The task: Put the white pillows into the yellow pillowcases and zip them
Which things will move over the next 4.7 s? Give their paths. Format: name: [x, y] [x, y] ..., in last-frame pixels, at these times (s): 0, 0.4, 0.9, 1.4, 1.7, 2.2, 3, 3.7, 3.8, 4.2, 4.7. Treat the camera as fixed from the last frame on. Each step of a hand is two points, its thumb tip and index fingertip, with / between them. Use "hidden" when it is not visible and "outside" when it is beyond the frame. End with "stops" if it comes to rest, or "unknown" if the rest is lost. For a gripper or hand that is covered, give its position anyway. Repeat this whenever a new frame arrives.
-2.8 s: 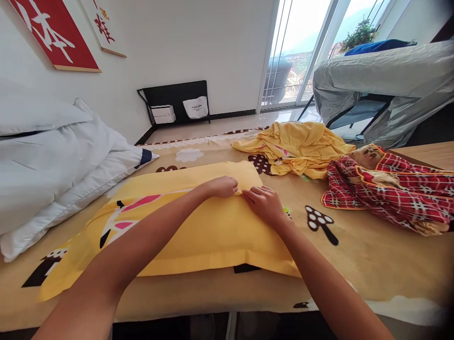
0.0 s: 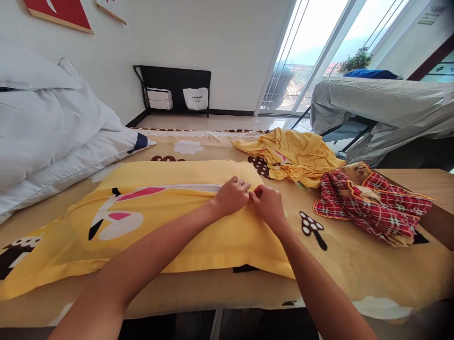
pillow in yellow rabbit-print pillowcase: [175, 215] [174, 215] [174, 215] [175, 216] [175, 216] [175, 214] [177, 215] [174, 215] [175, 215] [181, 216] [190, 212]
right hand: [252, 192]/[253, 197] [250, 191]/[252, 197] [252, 196]/[250, 199] [254, 196]/[248, 195] [251, 195]/[245, 196] [250, 195]/[247, 197] [251, 197]/[245, 197] [247, 196]/[248, 191] [248, 196]/[246, 193] [248, 198]/[245, 197] [250, 204]/[247, 201]

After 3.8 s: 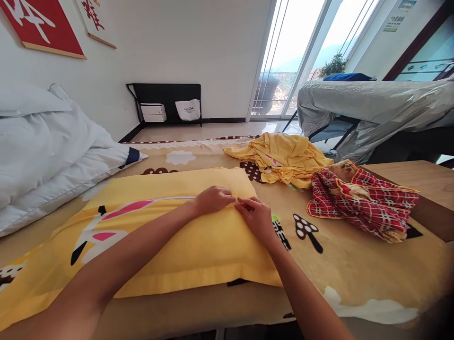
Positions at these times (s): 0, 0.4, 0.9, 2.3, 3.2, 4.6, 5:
pillow in yellow rabbit-print pillowcase: [163, 230] [169, 231] [177, 225] [177, 226] [183, 225] stops
right hand: [236, 204]/[236, 200] [237, 206]/[234, 204] [240, 212]/[236, 209] [243, 203]/[239, 205] stops

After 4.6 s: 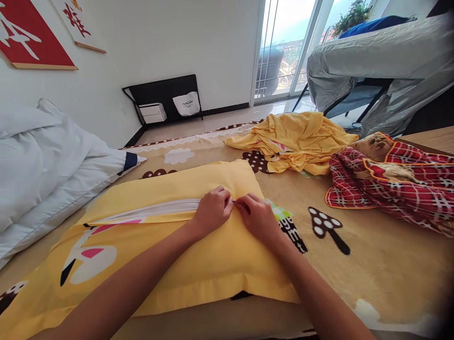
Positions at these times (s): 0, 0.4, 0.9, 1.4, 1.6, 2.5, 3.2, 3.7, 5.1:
pillow in yellow rabbit-print pillowcase: [169, 236] [171, 236] [180, 235] [190, 231] [191, 231] [191, 231] [189, 233] [173, 239] [168, 238]
left hand: [230, 199]/[228, 207] [229, 199]/[226, 207] [234, 198]/[230, 207] [234, 201]/[231, 207] [234, 201]/[230, 208] [228, 199]/[227, 206] [206, 200]/[203, 209] [196, 199]/[194, 208] [126, 212]/[123, 220]
right hand: [238, 203]/[236, 206] [239, 202]/[237, 206] [239, 202]/[238, 206] [241, 201]/[240, 206] [240, 202]/[240, 207] [242, 201]/[240, 207] [242, 203]/[241, 207] [204, 203]/[202, 201] [151, 209]/[149, 208]

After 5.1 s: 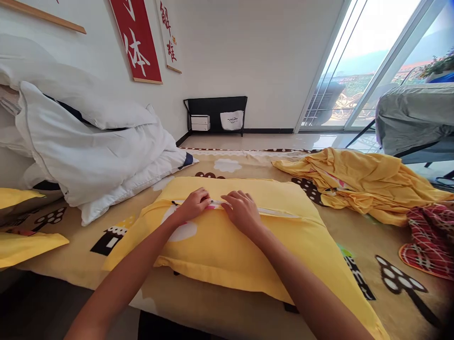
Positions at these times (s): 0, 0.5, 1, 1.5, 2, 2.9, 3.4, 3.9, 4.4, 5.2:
pillow in yellow rabbit-print pillowcase: [238, 231] [235, 233] [231, 233] [234, 231] [231, 230] [224, 224] [227, 224] [226, 224] [225, 223] [232, 229]
left hand: [209, 199]/[206, 204] [196, 199]/[192, 205] [171, 204]/[171, 210] [173, 203]/[173, 211] [162, 214]/[167, 214] [153, 206]/[154, 212] [158, 208]/[153, 209] [153, 204]/[150, 209] [155, 205]/[152, 209] [161, 203]/[163, 195]
right hand: [225, 203]/[222, 201] [217, 207]/[217, 212] [216, 208]/[216, 215] [183, 204]/[184, 209] [184, 211]/[183, 219] [182, 208]/[185, 215] [179, 206]/[180, 212] [181, 210]/[177, 206] [160, 218]/[159, 213] [275, 209]/[272, 207]

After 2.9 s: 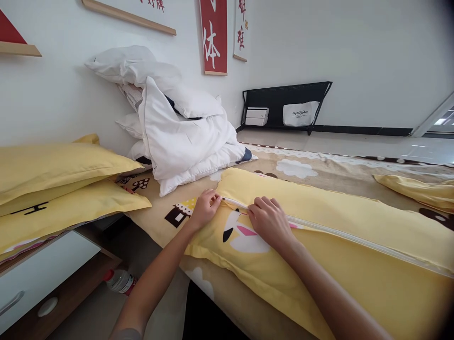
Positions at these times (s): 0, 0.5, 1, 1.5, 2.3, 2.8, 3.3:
pillow in yellow rabbit-print pillowcase: [312, 246] [312, 245] [311, 245] [309, 243] [319, 254] [319, 256] [326, 271]
left hand: [220, 197]/[220, 202] [223, 200]/[219, 199] [220, 194]/[216, 199] [222, 196]/[218, 199] [229, 196]/[230, 187] [234, 189]/[226, 190] [229, 194]/[225, 193]
right hand: [251, 207]/[253, 216] [247, 204]/[245, 210] [250, 209]/[244, 203] [226, 210]/[224, 205] [410, 253]/[396, 246] unknown

